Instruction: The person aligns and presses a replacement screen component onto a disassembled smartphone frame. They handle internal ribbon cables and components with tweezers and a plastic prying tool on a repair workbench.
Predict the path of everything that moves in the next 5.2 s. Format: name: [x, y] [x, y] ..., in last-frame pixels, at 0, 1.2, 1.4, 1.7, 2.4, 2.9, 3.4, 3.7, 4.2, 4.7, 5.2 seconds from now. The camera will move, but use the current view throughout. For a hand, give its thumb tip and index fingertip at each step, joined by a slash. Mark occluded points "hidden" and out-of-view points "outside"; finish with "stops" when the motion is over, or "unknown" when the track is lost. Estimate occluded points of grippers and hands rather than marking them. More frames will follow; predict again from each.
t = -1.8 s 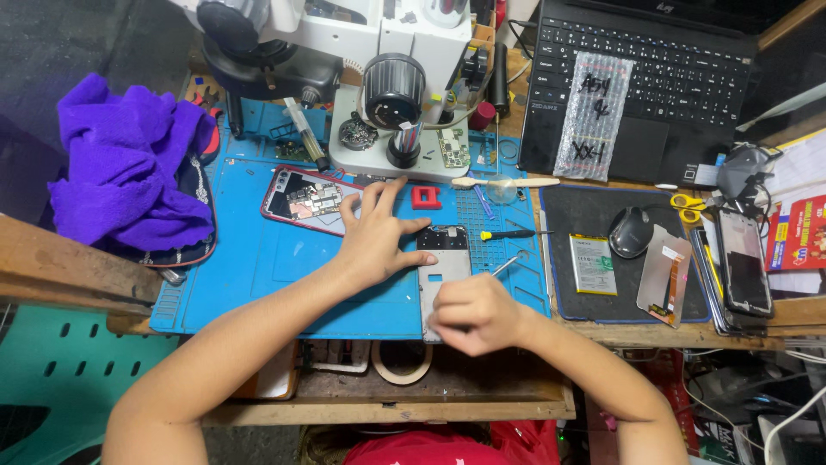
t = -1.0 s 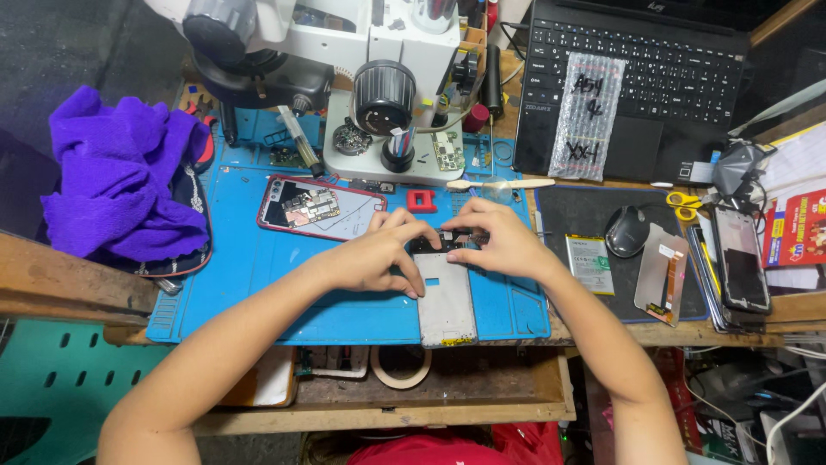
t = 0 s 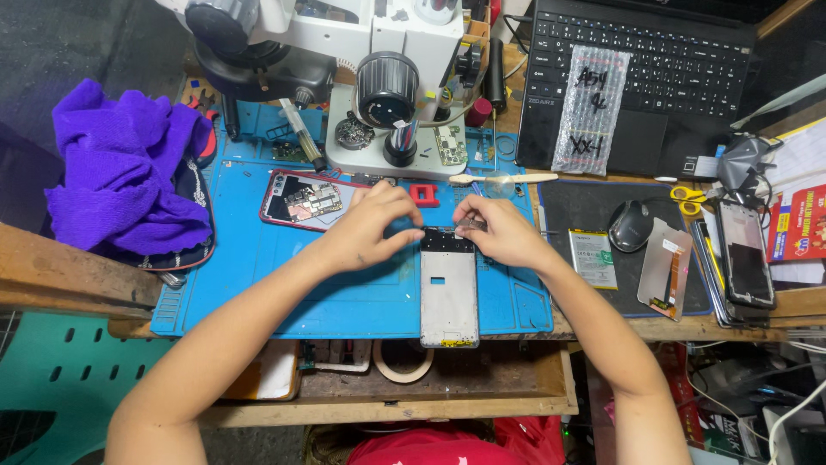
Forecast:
grey and black smartphone frame: [449, 287] [444, 249] [446, 247] [450, 251] [449, 256] [448, 256] [447, 261] [448, 261] [447, 253] stops
slim metal prying tool: [470, 226] [458, 238] [454, 227] hidden hidden hidden hidden hidden [514, 254] [514, 256] [513, 261]
left hand: [420, 242]/[416, 226] [420, 234]/[433, 219] [422, 234]/[435, 219] [426, 238]/[440, 220] [426, 242]/[444, 222] [425, 243]/[444, 224] [424, 226]/[437, 231] [423, 220]/[433, 234] [419, 217]/[427, 229] [428, 239]/[429, 230] [428, 240]/[428, 231]
right hand: [459, 230]/[457, 220] [455, 251]/[445, 206] [452, 228]/[444, 214] [446, 223]/[445, 214] [445, 229]/[441, 218] [443, 231]/[441, 221] [441, 243]/[437, 229] [438, 253]/[433, 242] [436, 289]/[426, 273] [435, 280]/[429, 269] [433, 279]/[425, 266]

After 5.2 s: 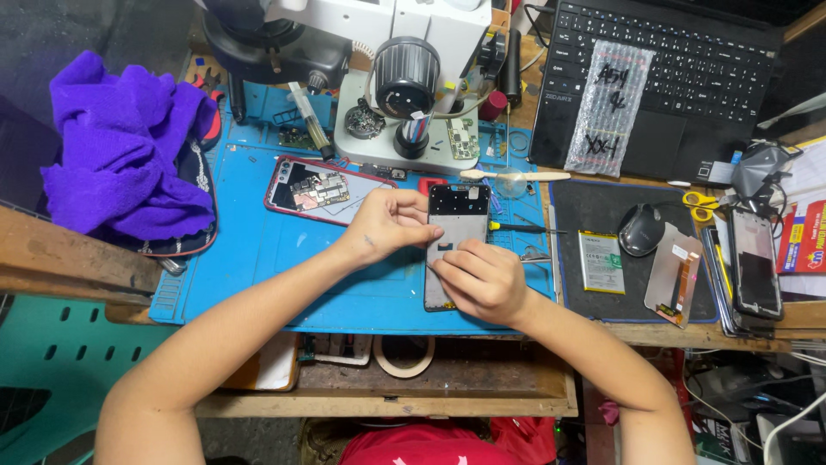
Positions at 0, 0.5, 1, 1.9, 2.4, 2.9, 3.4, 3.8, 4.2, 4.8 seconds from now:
grey and black smartphone frame: [456, 243] [452, 244] [452, 239] [450, 242] [450, 240] [457, 239] [460, 238] [458, 238] [464, 226] [465, 219]
slim metal prying tool: [525, 260] [524, 268] [526, 263] [522, 272] [516, 254] [485, 250] [489, 246] [485, 247] [530, 253] [528, 257]
left hand: [437, 233]/[437, 223] [433, 229]/[431, 222] [432, 226]/[432, 219] [432, 225]/[432, 218] [432, 223]/[427, 211] [433, 228]/[435, 213] [440, 238]/[432, 238] [441, 251]/[438, 225] [439, 240]/[445, 220] [440, 240]/[438, 221]
right hand: [441, 274]/[434, 261] [441, 289]/[432, 276] [438, 278]/[435, 270] [437, 296]/[432, 282] [446, 306]/[438, 299] [461, 247]/[460, 239] [464, 242]/[464, 236] [461, 245]/[461, 237] [449, 266]/[449, 259] [446, 273]/[440, 262]

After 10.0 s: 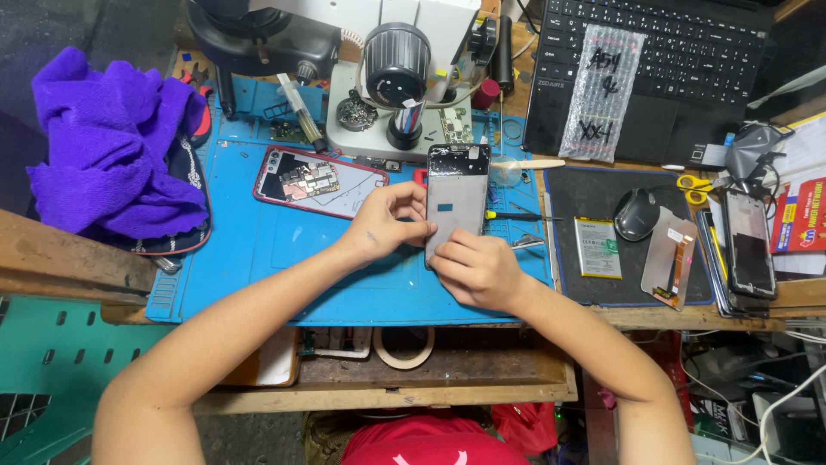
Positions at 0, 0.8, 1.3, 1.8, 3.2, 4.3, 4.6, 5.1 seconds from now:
slim metal prying tool: [518, 245] [513, 224] [513, 230] [509, 232] [511, 235] [511, 233] [510, 231] [505, 223]

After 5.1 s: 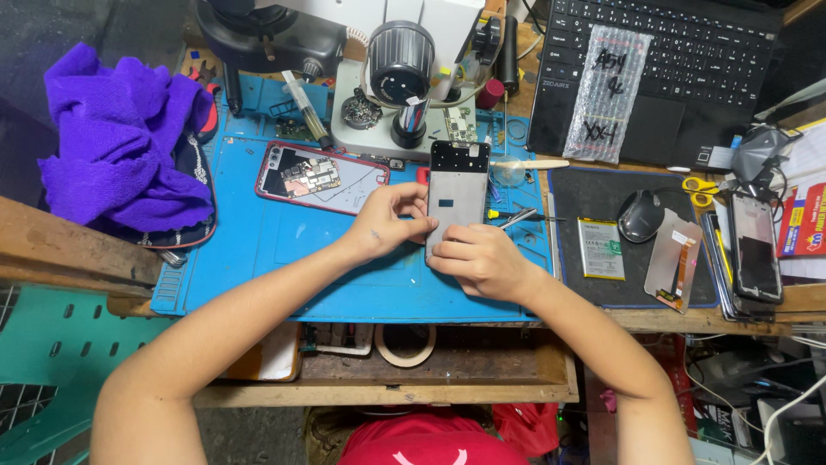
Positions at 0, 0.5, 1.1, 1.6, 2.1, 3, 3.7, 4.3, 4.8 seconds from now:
grey and black smartphone frame: [457, 203] [456, 201] [456, 202] [455, 203] [455, 201] [454, 201] [464, 202] [487, 188] [481, 227]
slim metal prying tool: [510, 222] [513, 233] [511, 231] [511, 236] [515, 240] [503, 215] [511, 191] [559, 187] [557, 224]
left hand: [435, 223]/[433, 212] [434, 222]/[434, 209] [433, 223]/[432, 212] [433, 221]/[429, 211] [433, 222]/[430, 212] [432, 220]/[435, 208] [435, 224]/[448, 199] [437, 244]/[439, 162] [434, 272]/[422, 208]
right hand: [451, 272]/[432, 262] [438, 265]/[431, 254] [446, 274]/[430, 262] [441, 269]/[428, 256] [437, 266]/[430, 254] [444, 270]/[428, 261] [459, 262]/[443, 255] [530, 185]/[529, 178] [528, 220]/[531, 210]

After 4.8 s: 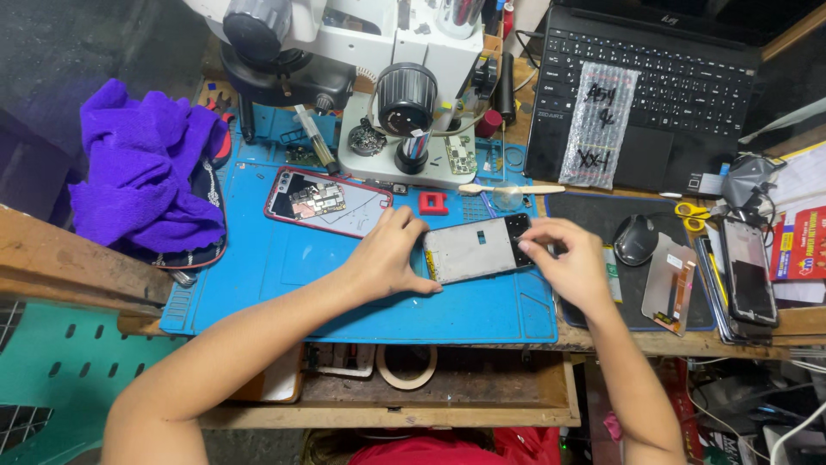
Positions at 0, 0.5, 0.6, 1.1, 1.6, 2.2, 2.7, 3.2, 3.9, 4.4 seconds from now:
slim metal prying tool: [552, 247] [524, 263] [523, 263] [518, 258] [515, 238] [517, 229] [521, 233] [520, 236] [520, 225] [518, 225]
right hand: [525, 243]/[527, 233] [444, 239]/[442, 233] [444, 241]/[442, 233] [438, 242]/[437, 235] [435, 247]/[429, 235] [442, 239]/[435, 230] [442, 238]/[438, 231] [440, 239]/[437, 231] stops

